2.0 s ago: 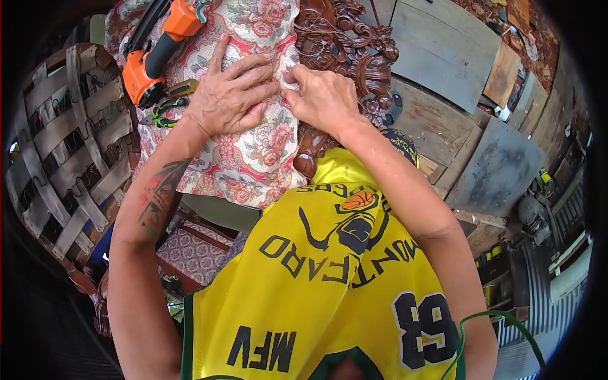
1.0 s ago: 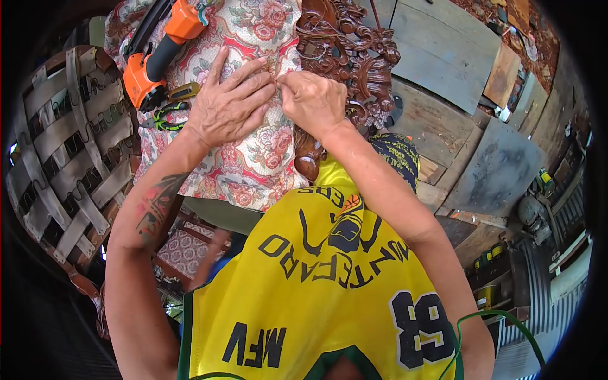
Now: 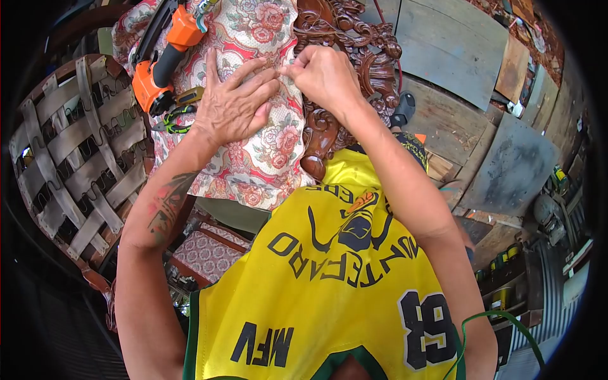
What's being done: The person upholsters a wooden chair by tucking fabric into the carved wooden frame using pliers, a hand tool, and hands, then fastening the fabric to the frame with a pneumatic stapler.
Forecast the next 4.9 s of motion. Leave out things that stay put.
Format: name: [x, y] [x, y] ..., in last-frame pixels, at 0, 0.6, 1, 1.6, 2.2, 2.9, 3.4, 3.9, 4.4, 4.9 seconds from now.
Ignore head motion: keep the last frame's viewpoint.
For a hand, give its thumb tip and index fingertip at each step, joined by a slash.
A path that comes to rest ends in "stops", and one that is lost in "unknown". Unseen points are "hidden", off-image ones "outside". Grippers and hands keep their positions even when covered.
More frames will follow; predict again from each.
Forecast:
left hand: [264, 103]/[273, 84] [262, 101]/[273, 85] [264, 102]/[274, 86] [265, 103]/[270, 87] [264, 104]/[273, 86] [265, 102]/[272, 88] [263, 99]/[273, 85] [263, 98]/[272, 84] [264, 96]/[274, 79] [261, 92]/[262, 64]
right hand: [289, 68]/[301, 66] [289, 70]/[293, 66] [288, 69]/[297, 71] [287, 109]/[287, 98] [293, 72]/[299, 74] [288, 69]/[292, 69] [302, 49]/[304, 57] [304, 126]/[288, 92] [298, 120]/[289, 80] [298, 114]/[288, 78]

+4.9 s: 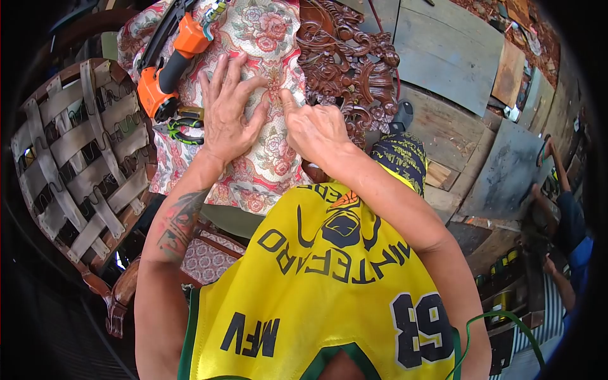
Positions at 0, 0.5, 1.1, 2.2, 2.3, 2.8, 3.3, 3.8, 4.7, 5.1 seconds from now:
left hand: [265, 101]/[266, 74] [272, 93]/[282, 80] [275, 98]/[278, 79] [274, 95]/[275, 78] [274, 95]/[275, 78] [276, 93]/[277, 77] stops
right hand: [300, 123]/[290, 87] [299, 122]/[291, 87] [302, 121]/[289, 88] [285, 76]/[287, 73] [284, 75]/[286, 72] [289, 84]/[301, 80] [282, 115]/[286, 106] [309, 111]/[291, 83] [336, 70]/[340, 66] [331, 124]/[306, 94]

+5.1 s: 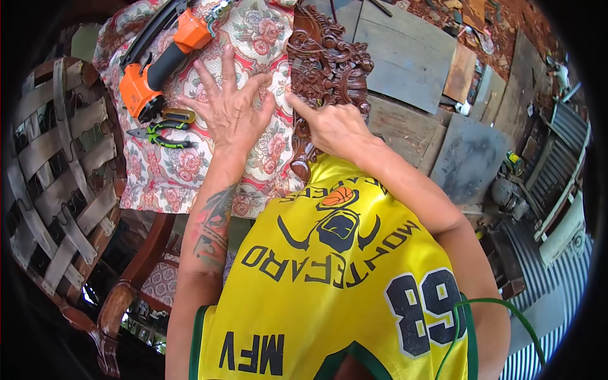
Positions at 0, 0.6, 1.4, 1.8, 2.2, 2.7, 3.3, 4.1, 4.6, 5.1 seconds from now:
left hand: [267, 95]/[267, 80] [268, 97]/[266, 78] [265, 172]/[238, 148] [267, 174]/[256, 150] [239, 143]/[237, 146] [259, 111]/[262, 90] [263, 99]/[268, 81] stops
right hand: [317, 123]/[293, 96] [296, 107]/[275, 85] [301, 95]/[268, 87] [302, 98]/[268, 88] [304, 99]/[270, 84] [304, 100]/[270, 85] [291, 82]/[292, 81] [285, 71]/[288, 70] [273, 80]/[280, 88] [272, 84]/[281, 87]

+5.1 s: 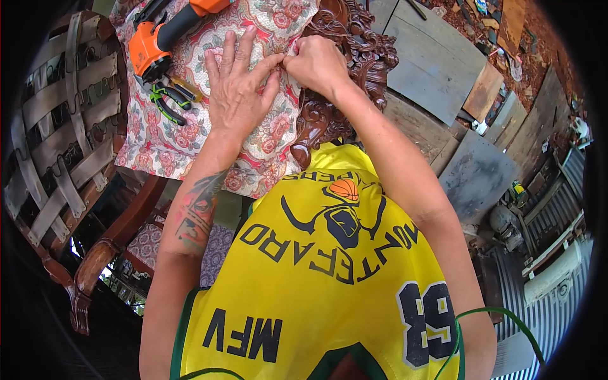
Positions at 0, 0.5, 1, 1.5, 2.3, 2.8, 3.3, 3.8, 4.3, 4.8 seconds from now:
orange and black pneumatic stapler: [172, 26] [172, 26] [172, 26] [172, 26] [172, 26] [175, 20] [262, 29] [369, 68] [328, 48] [327, 46]
right hand: [288, 61]/[297, 66] [287, 57]/[294, 55] [287, 59]/[303, 59] [286, 56]/[302, 57] outside [170, 41]/[147, 30] unknown

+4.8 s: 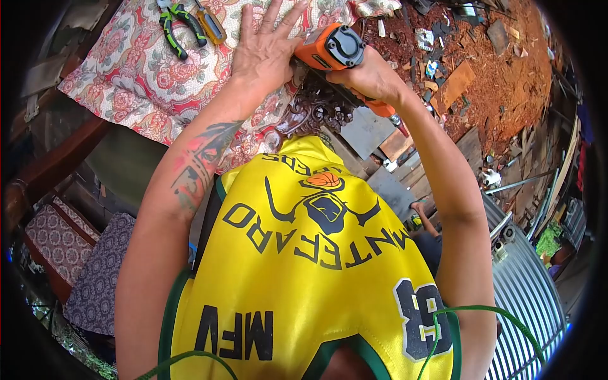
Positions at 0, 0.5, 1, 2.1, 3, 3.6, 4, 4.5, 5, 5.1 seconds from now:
orange and black pneumatic stapler: [338, 59] [334, 59] [333, 58] [370, 135] [394, 118] [372, 101] [363, 77] [343, 57] stops
left hand: [284, 67]/[289, 42] [292, 63]/[320, 27] [289, 66]/[294, 44] [321, 34]/[342, 9] [342, 119]/[340, 109] [307, 39]/outside [302, 39]/outside [303, 37]/outside [308, 33]/outside [306, 30]/outside
right hand: [328, 76]/[327, 62] [326, 76]/[320, 57] [326, 74]/[321, 59] [375, 151]/[379, 124] [381, 136]/[387, 123] [364, 115]/[368, 103] [349, 92]/[349, 73] [327, 74]/[330, 70] [323, 71]/[322, 58] [323, 71]/[322, 57]

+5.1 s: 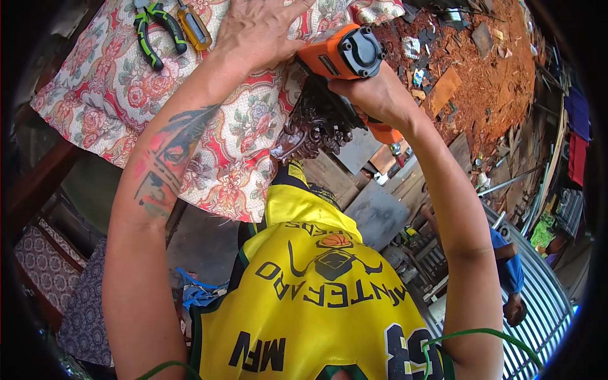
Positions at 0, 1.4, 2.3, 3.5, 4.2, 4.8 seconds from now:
orange and black pneumatic stapler: [348, 66] [394, 137] [394, 176] [411, 180] [405, 179] [403, 181]
left hand: [311, 35]/outside [309, 32]/outside [290, 127]/[298, 102] [288, 75]/[283, 21] [291, 80]/[290, 18] [295, 88]/[283, 86]
right hand: [333, 85]/[329, 69] [381, 155]/[385, 146] [387, 194]/[391, 173] [410, 196]/[408, 174] [404, 195]/[404, 170] [403, 196]/[404, 172]

